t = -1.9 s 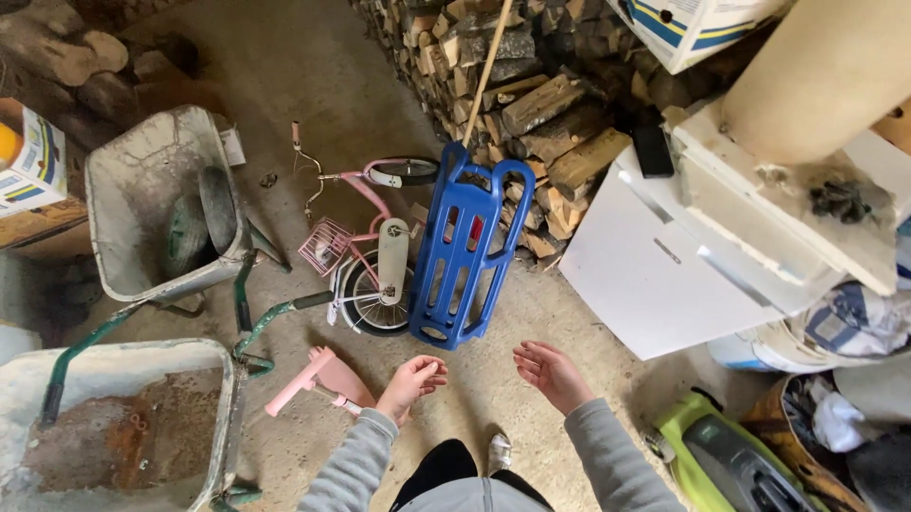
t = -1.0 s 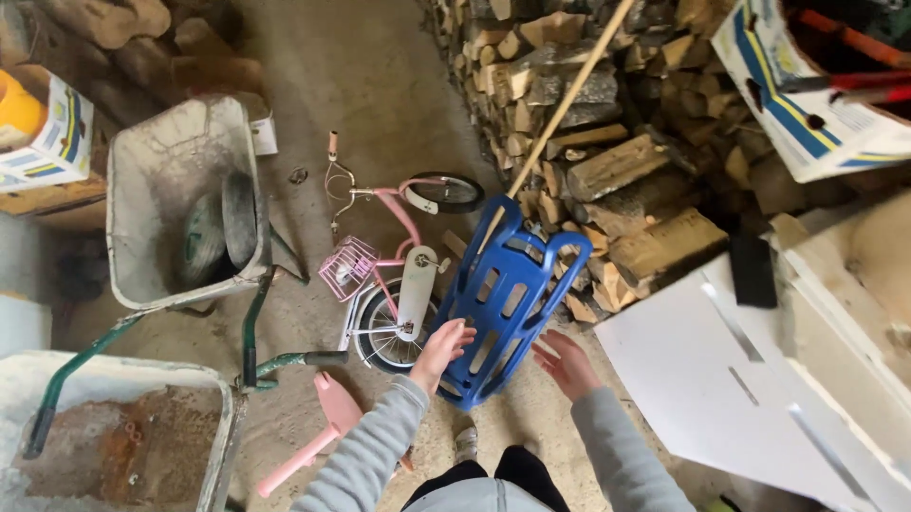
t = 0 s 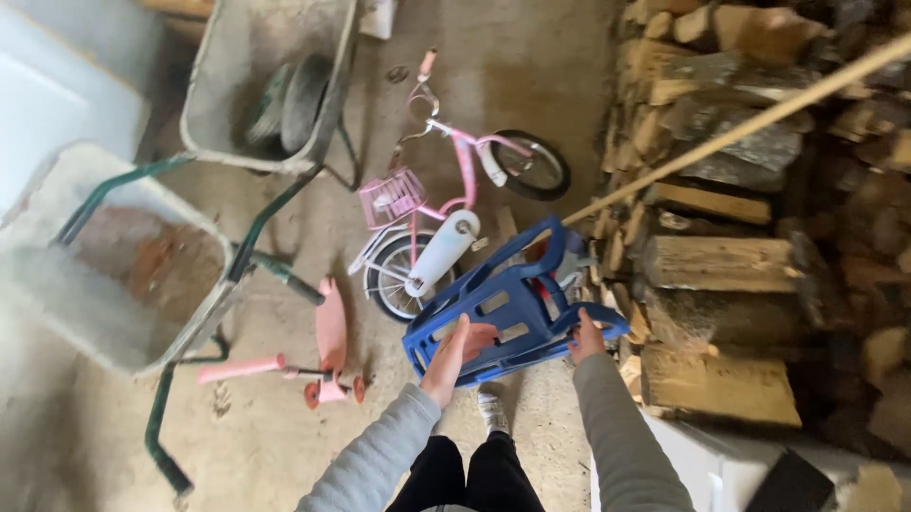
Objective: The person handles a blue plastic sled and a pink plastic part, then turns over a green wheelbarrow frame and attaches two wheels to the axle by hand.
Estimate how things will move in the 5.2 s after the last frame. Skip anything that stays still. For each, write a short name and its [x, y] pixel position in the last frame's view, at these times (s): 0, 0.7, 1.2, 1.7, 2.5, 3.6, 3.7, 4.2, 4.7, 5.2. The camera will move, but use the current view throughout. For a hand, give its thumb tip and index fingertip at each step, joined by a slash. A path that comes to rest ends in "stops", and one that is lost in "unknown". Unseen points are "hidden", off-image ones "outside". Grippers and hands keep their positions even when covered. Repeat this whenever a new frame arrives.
dark blue plastic sled: [510, 316] [501, 322] [479, 335] [466, 405] [396, 494] outside outside outside outside outside
left hand: [465, 316]/[497, 329] [419, 331]/[453, 341] [405, 355]/[427, 360] [376, 423]/[381, 421] outside outside outside outside outside outside
right hand: [580, 307]/[583, 321] [563, 307]/[579, 323] [511, 338]/[531, 348] [430, 420]/[445, 404] outside outside outside outside outside outside

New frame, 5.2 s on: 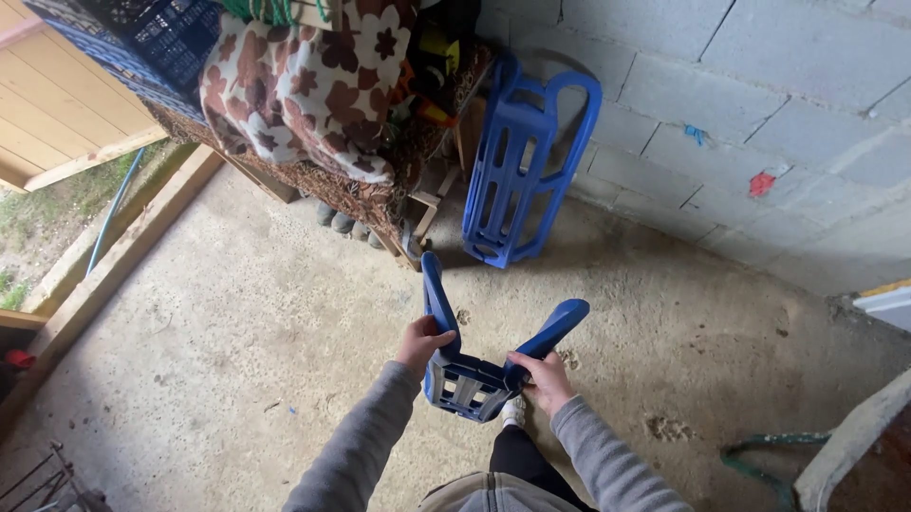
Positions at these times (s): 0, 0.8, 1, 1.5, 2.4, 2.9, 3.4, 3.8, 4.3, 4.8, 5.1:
dark blue plastic sled: [473, 381] [475, 263] [473, 249] [486, 222] [501, 187] stops
left hand: [462, 335]/[446, 317] [459, 205]/[452, 199] [465, 194]/[458, 191] [484, 167]/[475, 168] [496, 116]/[483, 123] [492, 113]/[480, 118] [491, 116]/[478, 130] [493, 126]/[475, 130] [499, 121]/[478, 125] [497, 128]/[478, 129] [490, 132]/[475, 124]
right hand: [501, 354]/[525, 350] [496, 197]/[518, 214] [498, 172]/[518, 193] [514, 128]/[532, 157] [532, 82]/[544, 109] [527, 80]/[540, 109] [527, 74]/[540, 108] [519, 108]/[526, 129] [525, 107]/[534, 127] [520, 93]/[536, 115] [533, 120]/[544, 133]

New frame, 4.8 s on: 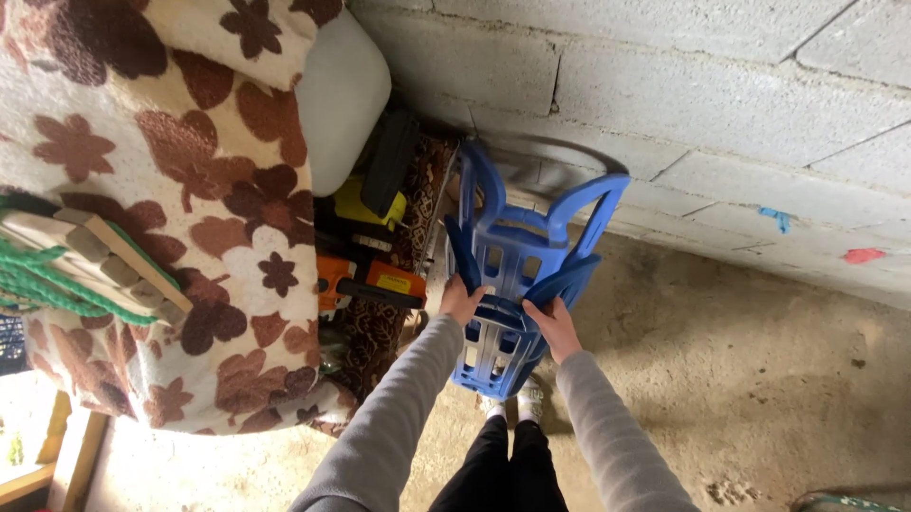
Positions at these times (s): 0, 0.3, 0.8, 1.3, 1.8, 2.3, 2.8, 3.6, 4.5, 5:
dark blue plastic sled: [503, 330] [502, 333] [505, 308] stops
left hand: [484, 285]/[456, 276] [477, 309]/[451, 289] [475, 410]/[477, 400] outside/[428, 508] outside outside outside outside outside outside
right hand: [514, 296]/[541, 290] [542, 324]/[558, 316] [578, 424]/[588, 415] outside outside outside outside outside outside outside

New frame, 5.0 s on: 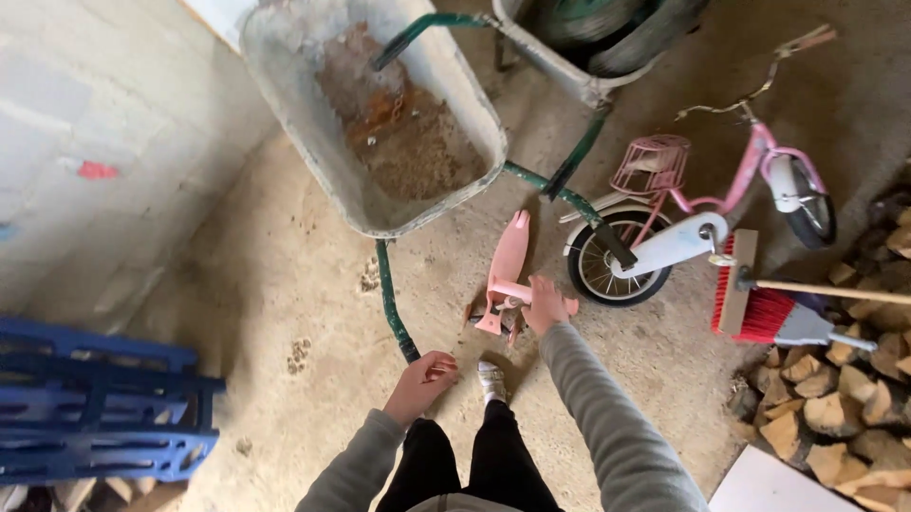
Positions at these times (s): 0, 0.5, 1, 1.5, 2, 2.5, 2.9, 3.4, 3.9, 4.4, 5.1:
pink toy scooter: [507, 277] [504, 272] [493, 285] [460, 340] [407, 424] [324, 506] outside outside outside outside outside
left hand: [458, 371]/[457, 365] [461, 362]/[465, 357] [436, 383]/[437, 373] [412, 428]/[415, 419] outside outside outside outside outside outside outside
right hand: [524, 308]/[531, 275] [529, 302]/[528, 288] [515, 324]/[516, 312] [497, 374]/[495, 358] [447, 445]/[444, 432] outside/[351, 507] outside outside outside outside outside

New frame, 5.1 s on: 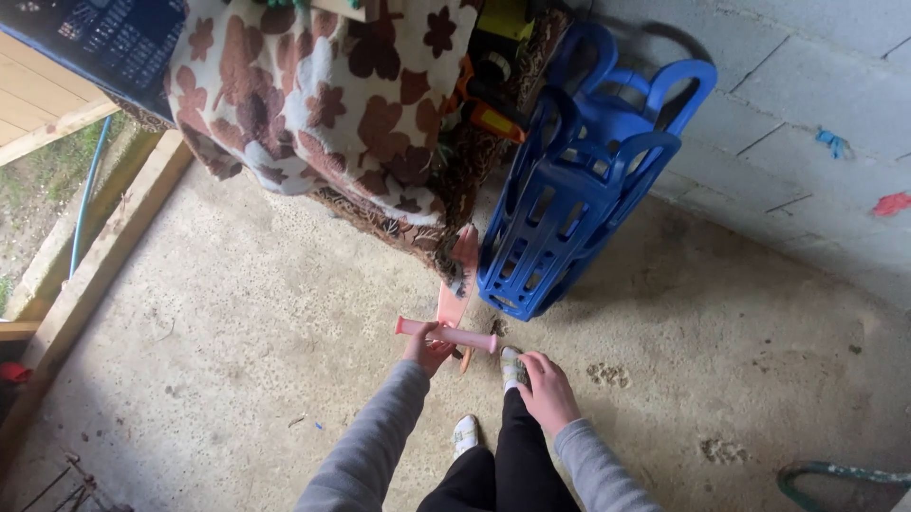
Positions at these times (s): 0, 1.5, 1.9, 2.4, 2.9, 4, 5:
dark blue plastic sled: [562, 220] [560, 209] [562, 212] [567, 209] [572, 207] [564, 192] [572, 191]
pink toy scooter: [451, 313] [457, 304] [459, 305] [467, 296] [466, 297] [472, 288] [474, 266]
left hand: [437, 324]/[444, 327] [452, 294]/[445, 302] [459, 290]/[446, 300] [470, 278]/[458, 286] [470, 281]/[458, 291] [483, 272]/[476, 275] [486, 248]/[486, 254]
right hand: [519, 385]/[519, 358] [592, 161]/[592, 137] [602, 162]/[586, 146] [614, 165]/[597, 153] [621, 165]/[604, 154] [632, 101]/[633, 77] [586, 165]/[599, 146]

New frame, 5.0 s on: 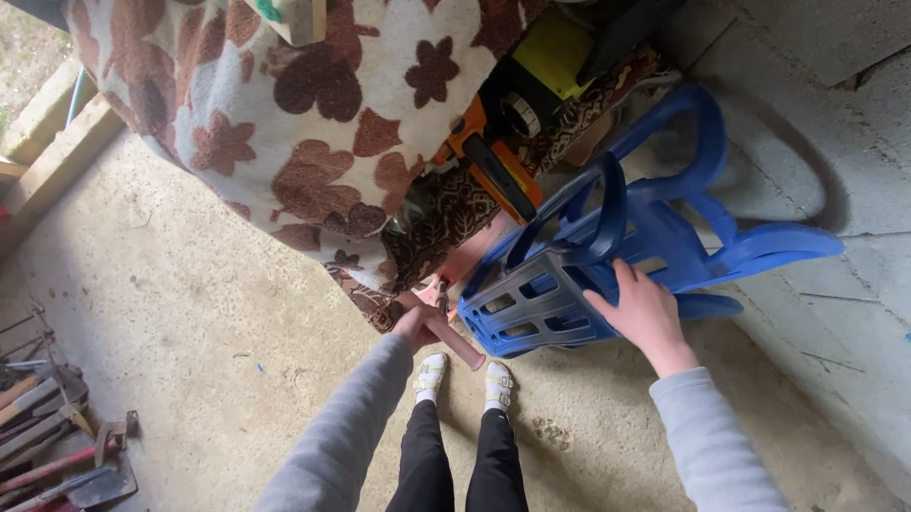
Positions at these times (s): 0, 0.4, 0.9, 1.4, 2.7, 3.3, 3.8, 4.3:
dark blue plastic sled: [569, 284] [571, 282] [569, 277] [571, 286] [590, 301] stops
pink toy scooter: [448, 287] [453, 277] [458, 266] [461, 266] [461, 266] [461, 266] hidden hidden
left hand: [442, 313]/[442, 315] [443, 276]/[443, 285] [442, 254]/[437, 257] [438, 278]/[415, 293] outside outside outside outside
right hand: [585, 290]/[616, 264] [598, 281]/[612, 272] [597, 268]/[613, 262] [612, 278]/[612, 266] outside outside outside outside

